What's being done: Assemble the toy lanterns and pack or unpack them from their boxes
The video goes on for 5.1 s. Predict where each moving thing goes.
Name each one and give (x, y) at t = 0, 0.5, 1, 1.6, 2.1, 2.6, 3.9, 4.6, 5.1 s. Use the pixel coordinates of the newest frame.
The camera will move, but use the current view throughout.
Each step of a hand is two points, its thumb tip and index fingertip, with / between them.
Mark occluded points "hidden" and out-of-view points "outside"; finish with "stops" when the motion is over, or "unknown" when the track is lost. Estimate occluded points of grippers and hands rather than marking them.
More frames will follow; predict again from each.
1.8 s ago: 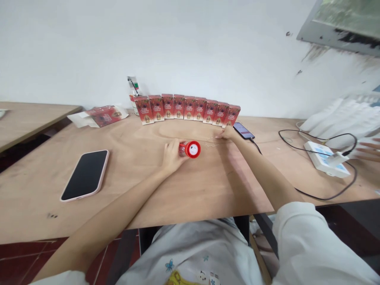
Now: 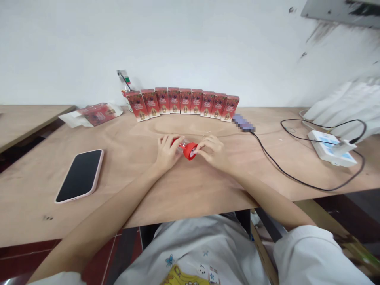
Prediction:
red toy lantern: (185, 148) (187, 151) (187, 151) (186, 148) (171, 136) hidden (168, 134) (173, 133) (174, 134)
small white plastic tab: hidden hidden hidden hidden hidden (251, 148) (272, 143) stops
left hand: (182, 146)/(184, 138) (186, 149)/(186, 140) (185, 148)/(187, 141) (185, 147)/(183, 139) (181, 140)/(169, 133) unknown
right hand: (193, 151)/(197, 153) (196, 158)/(195, 147) (196, 158)/(195, 149) (199, 153)/(198, 146) (232, 169)/(237, 170) (253, 147)/(253, 149) (208, 140)/(205, 133) (201, 139)/(203, 137) (195, 153)/(198, 139)

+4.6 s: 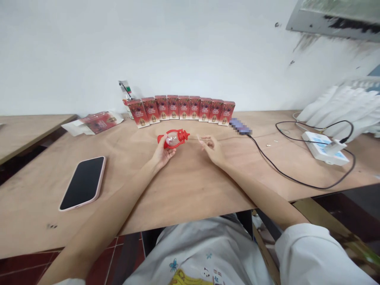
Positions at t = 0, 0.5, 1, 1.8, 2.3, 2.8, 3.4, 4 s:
red toy lantern: (173, 139) (175, 139) (180, 145) (182, 147) (182, 147) (181, 146) (181, 146) (178, 145)
left hand: (167, 134)/(172, 139) (170, 135)/(174, 139) (178, 138)/(179, 143) (178, 139)/(181, 144) (179, 139)/(181, 145) (176, 138)/(179, 145) (178, 138)/(180, 145) (173, 137)/(176, 145)
right hand: (201, 143)/(202, 141) (195, 157)/(198, 143) (198, 150)/(202, 132) (194, 155)/(198, 135) (193, 156)/(198, 136) (192, 156)/(198, 136) (193, 157)/(198, 137) (190, 156)/(189, 140)

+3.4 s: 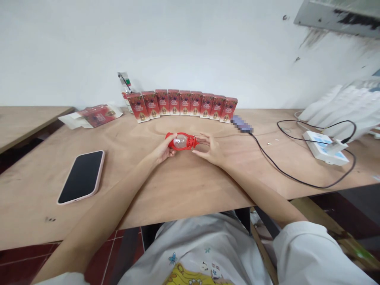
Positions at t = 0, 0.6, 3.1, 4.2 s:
red toy lantern: (181, 142) (178, 141) (188, 141) (211, 130)
red lantern box with white flaps: (93, 116) (93, 116) (101, 106) (174, 143)
left hand: (178, 134)/(180, 141) (174, 133)/(176, 140) (89, 104)/(90, 101) (161, 126)/(165, 132)
right hand: (193, 153)/(199, 133) (191, 152)/(190, 136) (188, 161)/(185, 160) (210, 134)/(218, 127)

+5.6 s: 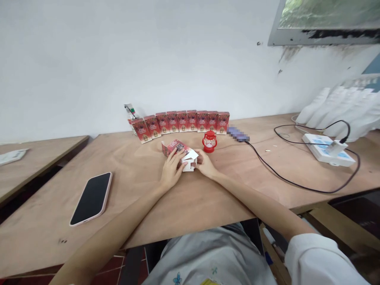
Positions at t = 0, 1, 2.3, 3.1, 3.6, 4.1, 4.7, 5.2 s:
red lantern box with white flaps: (180, 154) (182, 154) (169, 161) (170, 162) (170, 163) (172, 164) (187, 147) (179, 157)
left hand: (186, 163)/(187, 153) (183, 162)/(185, 154) (184, 167)/(185, 163) (188, 172)/(186, 155) (188, 172)/(184, 158) (189, 174)/(186, 162) (187, 168)/(179, 151) (177, 159)/(170, 145)
right hand: (190, 165)/(192, 152) (190, 160)/(190, 158) (189, 168)/(186, 161) (187, 166)/(189, 160) (187, 166)/(188, 160) (186, 171)/(188, 154) (191, 163)/(190, 155) (188, 168)/(184, 160)

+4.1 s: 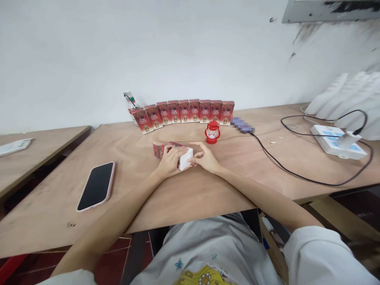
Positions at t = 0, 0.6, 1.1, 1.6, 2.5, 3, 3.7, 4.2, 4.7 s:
red toy lantern: (212, 132) (212, 132) (212, 132) (212, 133) (188, 120) (189, 131) (189, 132) (192, 142) hidden
red lantern box with white flaps: (173, 154) (189, 137) (181, 148) (181, 149) (186, 151) (189, 151) (190, 149) (190, 149) (189, 152)
left hand: (191, 165)/(188, 152) (189, 158)/(180, 141) (179, 150)/(171, 135) (179, 152)/(170, 133) (190, 159)/(176, 140) (190, 159)/(176, 140) (189, 159)/(173, 135) (188, 160)/(184, 138) (186, 160)/(184, 139)
right hand: (188, 162)/(189, 145) (193, 154)/(192, 146) (190, 158)/(185, 150) (209, 138)/(218, 125) (195, 117)/(192, 116) (188, 141)/(190, 126) (188, 144)/(188, 125) (199, 126)/(190, 127) (192, 138)/(186, 116)

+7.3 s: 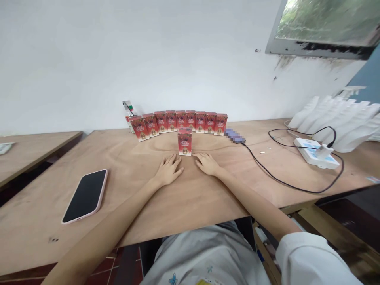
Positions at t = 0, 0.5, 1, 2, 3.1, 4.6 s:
red lantern box with white flaps: (185, 142) (185, 142) (184, 138) (181, 126) stops
red lantern box: (140, 128) (140, 128) (140, 128) (140, 128) (140, 128) (154, 125)
red lantern box: (151, 125) (151, 125) (151, 125) (151, 125) (151, 125) (165, 125)
left hand: (183, 168)/(181, 159) (182, 167)/(178, 155) (185, 150)/(180, 143) (180, 136)/(175, 133) (184, 152)/(184, 143) (165, 124)/(163, 115)
right hand: (197, 161)/(193, 156) (193, 162)/(193, 150) (186, 155)/(190, 145) (181, 140)/(185, 132) (195, 121)/(197, 115) (194, 125)/(197, 119)

